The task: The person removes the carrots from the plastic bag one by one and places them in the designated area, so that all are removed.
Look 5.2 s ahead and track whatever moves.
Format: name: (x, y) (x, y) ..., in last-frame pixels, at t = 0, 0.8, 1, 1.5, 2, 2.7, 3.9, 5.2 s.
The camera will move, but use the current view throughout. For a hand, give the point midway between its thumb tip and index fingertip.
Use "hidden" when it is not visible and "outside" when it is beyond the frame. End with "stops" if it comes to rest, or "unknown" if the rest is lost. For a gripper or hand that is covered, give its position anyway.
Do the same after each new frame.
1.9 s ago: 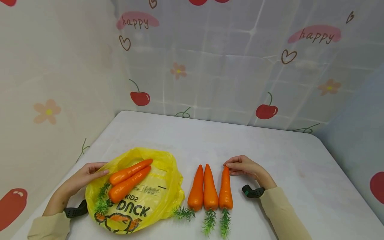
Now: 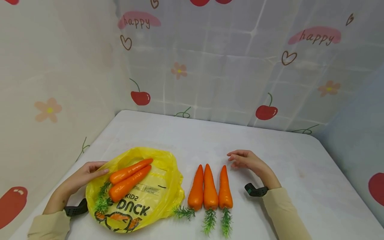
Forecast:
orange carrot with bushy green leaves: (128, 185) (128, 185) (128, 185) (128, 185) (129, 185) (126, 186) (123, 186) (147, 174)
right hand: (231, 155) (197, 130) (179, 128) (159, 152) (154, 164) (147, 165) (132, 174) (157, 165)

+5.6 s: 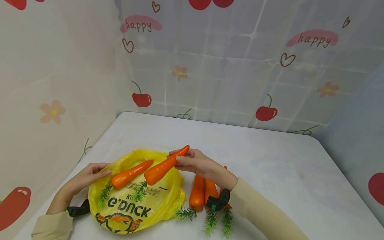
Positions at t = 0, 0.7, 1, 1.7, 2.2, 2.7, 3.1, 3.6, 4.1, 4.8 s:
orange carrot with bushy green leaves: (164, 167) (199, 160) (219, 157) (250, 170) (246, 183) (241, 186) (240, 190) (240, 192) (237, 194) (237, 194)
right hand: (174, 157) (208, 151) (229, 150) (257, 160) (250, 170) (242, 172) (240, 176) stops

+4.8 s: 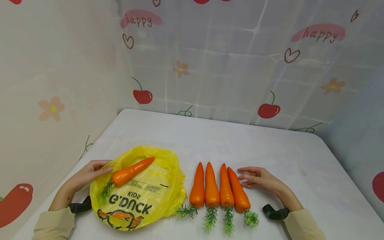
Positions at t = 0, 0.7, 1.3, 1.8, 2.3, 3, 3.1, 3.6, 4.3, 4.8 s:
right hand: (243, 173) (246, 169) (244, 156) (222, 141) (183, 132) (158, 147) (157, 151) (154, 154) stops

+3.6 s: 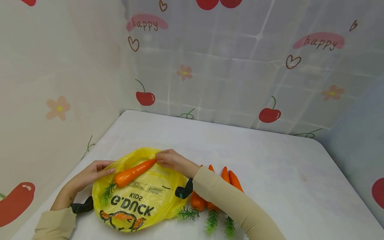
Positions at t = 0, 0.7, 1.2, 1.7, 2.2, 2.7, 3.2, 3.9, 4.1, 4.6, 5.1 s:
orange carrot with green leaves: (134, 173) (133, 173) (130, 175) (130, 177) (129, 177) (128, 177) (127, 178) (128, 177) (132, 174) (140, 172) (148, 168)
right hand: (157, 155) (157, 156) (155, 157) (154, 160) (152, 159) (146, 162) (141, 165) (141, 164) (144, 162) (153, 159) (162, 153)

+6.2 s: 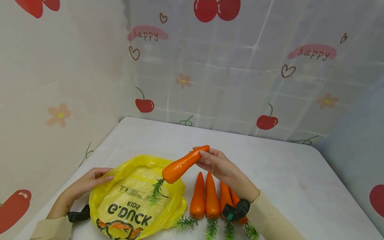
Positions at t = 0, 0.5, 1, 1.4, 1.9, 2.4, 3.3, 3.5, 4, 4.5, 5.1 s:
orange carrot with green leaves: (184, 165) (205, 165) (229, 167) (249, 175) (272, 180) (270, 188) (260, 197) (258, 198) (256, 198) (254, 198) (251, 200)
right hand: (198, 151) (220, 153) (245, 157) (262, 162) (281, 165) (274, 171) (260, 177) (258, 178) (256, 179) (255, 182) (253, 193)

